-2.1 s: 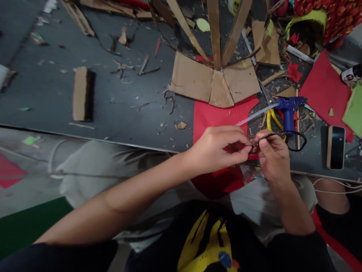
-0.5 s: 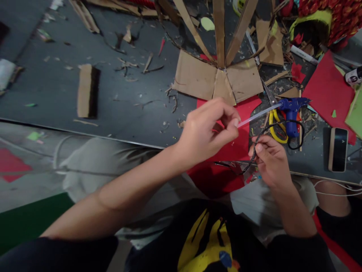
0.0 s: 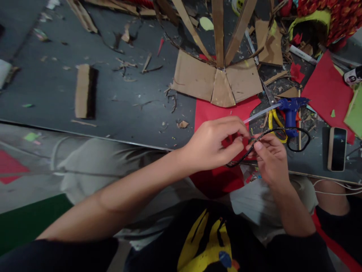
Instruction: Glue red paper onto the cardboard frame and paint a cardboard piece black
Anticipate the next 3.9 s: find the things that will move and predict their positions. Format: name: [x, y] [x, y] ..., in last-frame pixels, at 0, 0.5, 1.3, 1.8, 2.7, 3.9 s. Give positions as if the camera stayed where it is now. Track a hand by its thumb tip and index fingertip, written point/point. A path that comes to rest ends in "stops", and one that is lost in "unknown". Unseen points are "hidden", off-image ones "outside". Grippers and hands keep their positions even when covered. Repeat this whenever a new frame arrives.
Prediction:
left hand: [240, 138]/[245, 144] [250, 144]/[251, 148] [248, 140]/[246, 149] [251, 146]/[250, 154] [249, 145]/[248, 160] [249, 143]/[246, 153]
right hand: [254, 144]/[256, 141] [249, 146]/[250, 141] [245, 147]/[246, 139] [250, 147]/[251, 140] [248, 150]/[248, 141] [251, 145]/[249, 137]

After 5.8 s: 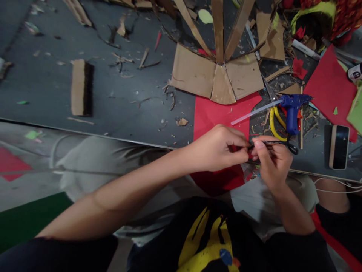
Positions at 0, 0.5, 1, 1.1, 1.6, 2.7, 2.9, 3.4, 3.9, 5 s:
left hand: [247, 151]/[241, 164] [254, 146]/[255, 149] [251, 145]/[248, 151] [251, 143]/[249, 149] [251, 135]/[242, 147] [254, 146]/[253, 157] [256, 147]/[256, 153] [254, 146]/[257, 154] [255, 146]/[256, 153] [252, 147]/[254, 153]
right hand: [256, 143]/[250, 142] [264, 139]/[259, 141] [258, 142]/[257, 141] [261, 142]/[259, 140] [266, 142]/[262, 139] [265, 142]/[259, 142] [269, 142]/[262, 141] [265, 142]/[258, 141] [269, 142]/[262, 141] [265, 141]/[259, 141]

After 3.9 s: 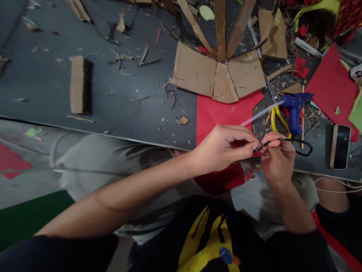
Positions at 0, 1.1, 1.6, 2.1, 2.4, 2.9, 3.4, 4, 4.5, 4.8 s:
left hand: [257, 145]/[258, 153] [254, 147]/[256, 152] [252, 142]/[247, 148] [250, 143]/[248, 152] [250, 144]/[249, 150] [245, 130]/[236, 145] [259, 135]/[248, 140] [252, 146]/[247, 155] [251, 147]/[247, 158] [252, 150]/[247, 163]
right hand: [271, 142]/[264, 141] [266, 141]/[261, 141] [258, 142]/[255, 139] [264, 140]/[258, 141] [271, 140]/[263, 143] [271, 141]/[262, 139] [277, 140]/[270, 138] [265, 137]/[262, 137] [265, 139]/[261, 138] [270, 141]/[265, 141]

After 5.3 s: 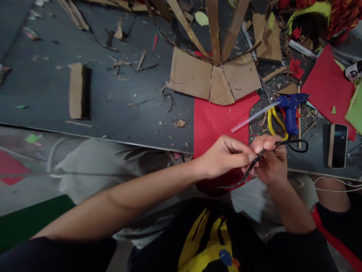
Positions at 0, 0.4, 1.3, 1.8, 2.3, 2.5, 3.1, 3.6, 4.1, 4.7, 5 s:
thin black cable: [261, 153] [258, 168] [263, 156] [270, 145] [272, 139] [268, 138] [265, 139] [263, 143] [264, 142] [262, 149] [262, 149]
left hand: [253, 163]/[252, 170] [258, 177]/[253, 179] [248, 148]/[247, 154] [250, 149]/[246, 159] [257, 169]/[258, 165] [251, 147]/[252, 150] [250, 147]/[247, 153] [251, 148]/[250, 156] [253, 152]/[252, 154] [254, 156]/[255, 162] [255, 155]/[254, 162]
right hand: [266, 148]/[267, 149] [264, 158]/[267, 166] [278, 150]/[273, 155] [284, 136]/[273, 139] [278, 137]/[269, 136] [266, 138]/[257, 138] [260, 139]/[255, 139] [264, 140]/[259, 141] [264, 140]/[256, 143] [266, 141]/[263, 145] [264, 141]/[262, 145]

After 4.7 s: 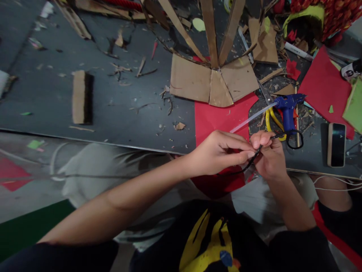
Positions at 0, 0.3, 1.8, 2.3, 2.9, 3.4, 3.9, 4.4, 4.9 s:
thin black cable: [260, 149] [260, 149] [265, 150] [265, 147] [264, 140] [264, 142] [264, 147] [264, 140] [263, 140]
left hand: [252, 156]/[253, 162] [253, 155]/[253, 162] [246, 170]/[244, 176] [254, 166]/[247, 166] [248, 149]/[248, 150] [247, 148]/[248, 153] [251, 147]/[250, 153] [246, 154]/[240, 164] [249, 147]/[251, 150]
right hand: [263, 142]/[260, 145] [262, 142]/[260, 146] [273, 140]/[267, 145] [271, 143]/[266, 144] [261, 144]/[261, 137] [259, 145]/[261, 142] [263, 149]/[263, 148] [268, 140]/[263, 137] [260, 143]/[259, 139]

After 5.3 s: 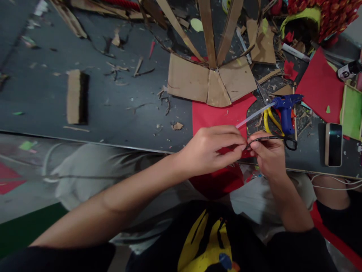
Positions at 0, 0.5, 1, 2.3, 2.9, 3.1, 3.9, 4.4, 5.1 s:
thin black cable: [259, 139] [260, 138] [257, 138] [256, 138] [258, 149] [259, 148] [259, 148] [257, 136] [257, 140]
left hand: [244, 146]/[244, 152] [246, 145]/[246, 149] [243, 145]/[240, 154] [243, 145]/[241, 149] [248, 150]/[247, 157] [248, 151]/[250, 156] [244, 146]/[244, 152] [252, 175]/[242, 176] [250, 150]/[239, 158]
right hand: [249, 143]/[250, 142] [249, 142]/[250, 140] [247, 143]/[250, 139] [250, 141]/[253, 139] [255, 153]/[257, 153] [258, 152]/[257, 151] [257, 151]/[256, 150] [253, 137]/[248, 137] [254, 142]/[244, 142]

